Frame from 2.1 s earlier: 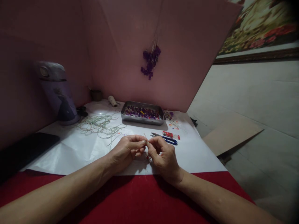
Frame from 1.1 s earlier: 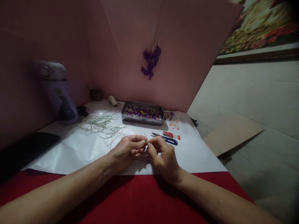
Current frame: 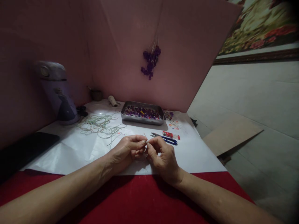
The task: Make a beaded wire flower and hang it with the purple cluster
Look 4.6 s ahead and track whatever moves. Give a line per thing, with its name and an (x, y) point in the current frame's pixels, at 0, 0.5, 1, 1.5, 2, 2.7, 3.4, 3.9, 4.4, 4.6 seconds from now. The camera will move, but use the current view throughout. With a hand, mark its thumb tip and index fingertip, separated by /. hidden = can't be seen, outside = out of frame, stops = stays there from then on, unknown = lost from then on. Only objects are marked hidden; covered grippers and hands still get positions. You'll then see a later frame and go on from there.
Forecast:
right hand: (148, 145)/(147, 148) (148, 145)/(148, 148) (148, 145)/(147, 149) (147, 146)/(147, 149) (148, 145)/(147, 149) (147, 143)/(147, 147) (147, 141)/(148, 146) (148, 141)/(147, 145) (146, 142)/(147, 148) (149, 140)/(146, 141)

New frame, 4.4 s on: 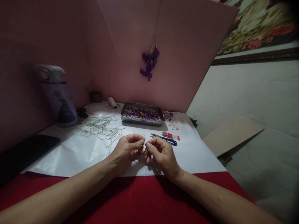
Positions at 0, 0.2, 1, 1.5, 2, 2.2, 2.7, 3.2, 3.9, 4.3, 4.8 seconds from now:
left hand: (149, 141)/(144, 142) (147, 141)/(142, 141) (148, 139)/(144, 146) (145, 140)/(144, 138) (146, 142)/(146, 141) (146, 143)/(145, 141) (146, 144)/(145, 141) (147, 143)/(146, 143) (147, 144)/(145, 144) (147, 144)/(144, 145) (141, 138)/(139, 134)
right hand: (145, 143)/(147, 149) (149, 141)/(146, 142) (147, 144)/(148, 148) (149, 144)/(148, 147) (150, 145)/(150, 150) stops

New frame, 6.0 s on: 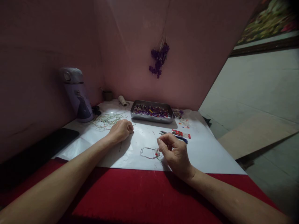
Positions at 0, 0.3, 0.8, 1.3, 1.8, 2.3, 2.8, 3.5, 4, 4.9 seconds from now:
tiny pale bead: hidden (145, 126) (154, 136) (154, 138) stops
left hand: (131, 132)/(133, 131) (146, 127)/(144, 128) (154, 138)/(154, 136) (156, 140)/(156, 137) stops

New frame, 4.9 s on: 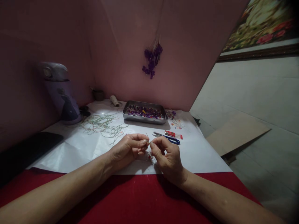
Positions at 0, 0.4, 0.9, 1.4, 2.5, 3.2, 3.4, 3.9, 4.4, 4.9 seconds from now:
left hand: (149, 143)/(149, 141) (150, 144)/(149, 141) (150, 144)/(148, 142) (149, 143)/(148, 143) (149, 143)/(148, 138) (150, 144)/(148, 139) (150, 144)/(148, 138) (149, 143)/(147, 136) stops

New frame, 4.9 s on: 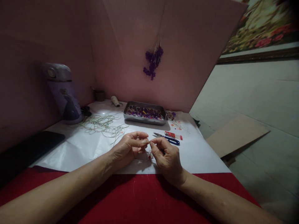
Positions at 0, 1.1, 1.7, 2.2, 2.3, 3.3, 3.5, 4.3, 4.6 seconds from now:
left hand: (149, 143)/(147, 136) (150, 143)/(148, 137) (150, 144)/(148, 137) (150, 144)/(147, 136) (150, 144)/(147, 136) (150, 144)/(148, 136) (150, 144)/(148, 136) (152, 141)/(148, 143) (151, 138)/(146, 144)

